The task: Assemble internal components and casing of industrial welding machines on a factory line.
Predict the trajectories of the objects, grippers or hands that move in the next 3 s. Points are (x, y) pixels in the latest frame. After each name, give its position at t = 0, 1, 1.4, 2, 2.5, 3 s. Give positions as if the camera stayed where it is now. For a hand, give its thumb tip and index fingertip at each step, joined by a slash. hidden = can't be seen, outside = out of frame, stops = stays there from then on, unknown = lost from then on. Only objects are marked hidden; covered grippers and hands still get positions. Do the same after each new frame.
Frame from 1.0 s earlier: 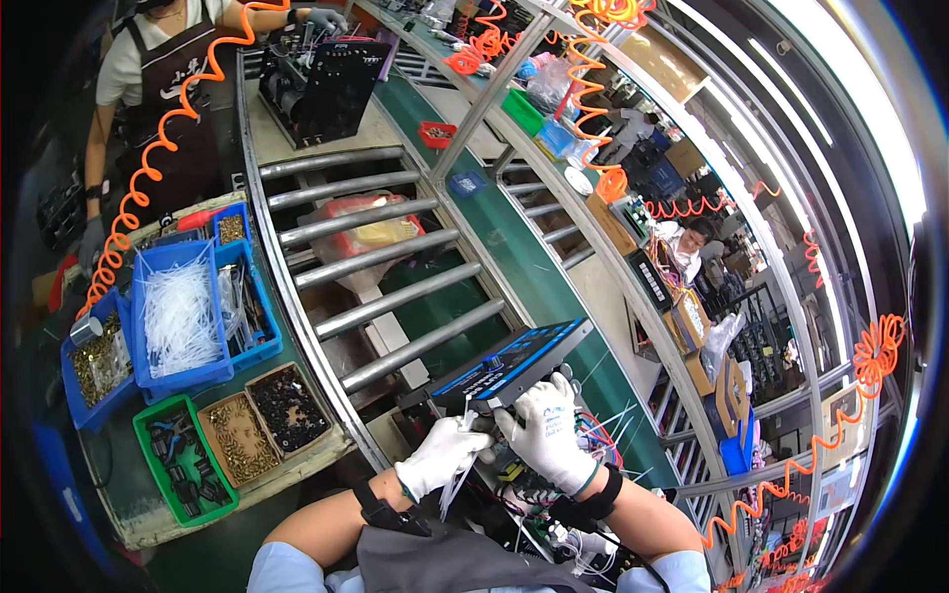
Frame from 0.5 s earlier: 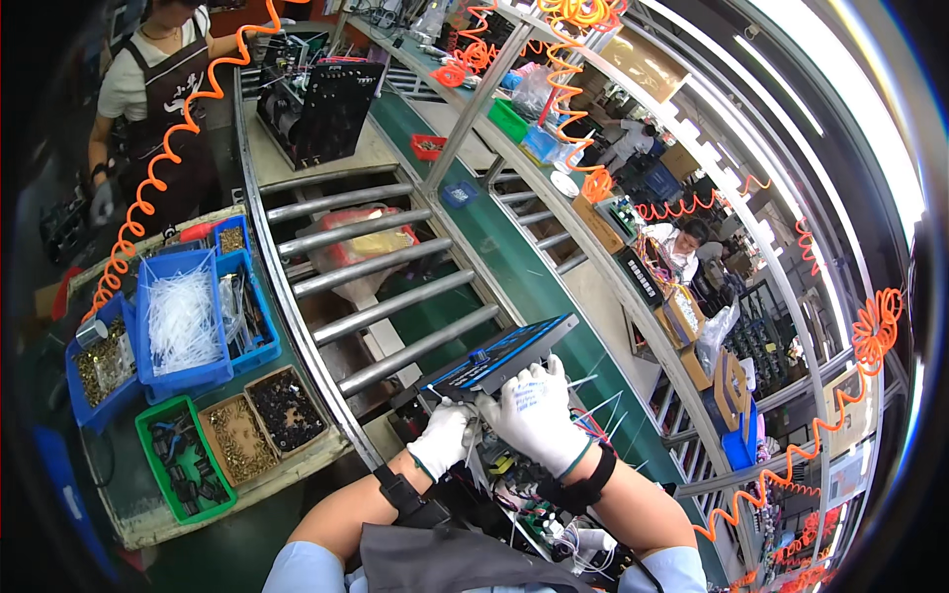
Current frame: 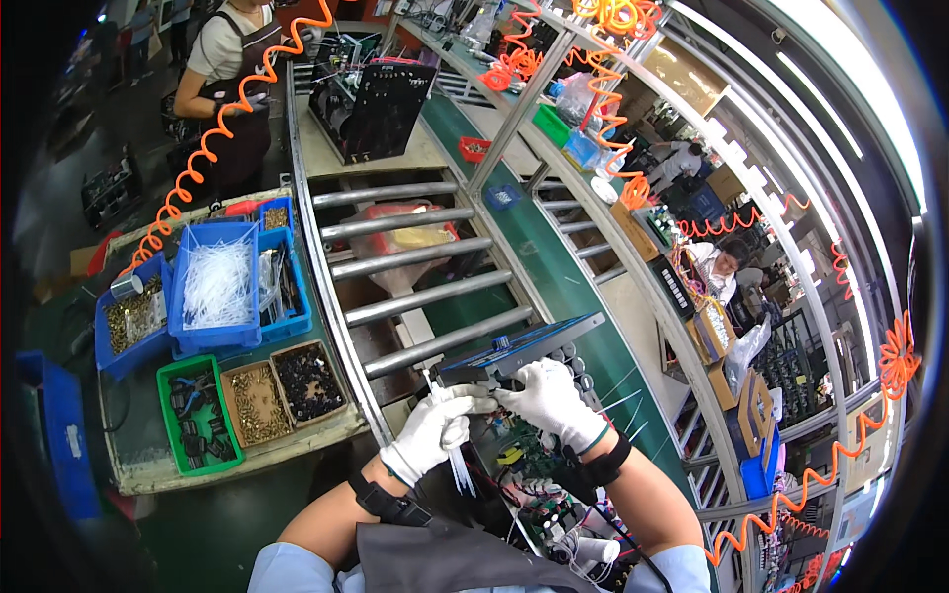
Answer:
bunch of white zip ties: (452, 442) (464, 436) (433, 448) (399, 441) hidden hidden
left hand: (470, 400)/(482, 394) (483, 389)/(477, 392) (450, 401)/(456, 397) (441, 396)/(442, 404) (403, 465)/(410, 471) (436, 487)/(444, 483)
right hand: (496, 393)/(513, 385) (498, 401)/(502, 387) (495, 402)/(495, 389) (501, 404)/(503, 398) (447, 477)/(451, 464) (462, 502)/(468, 495)

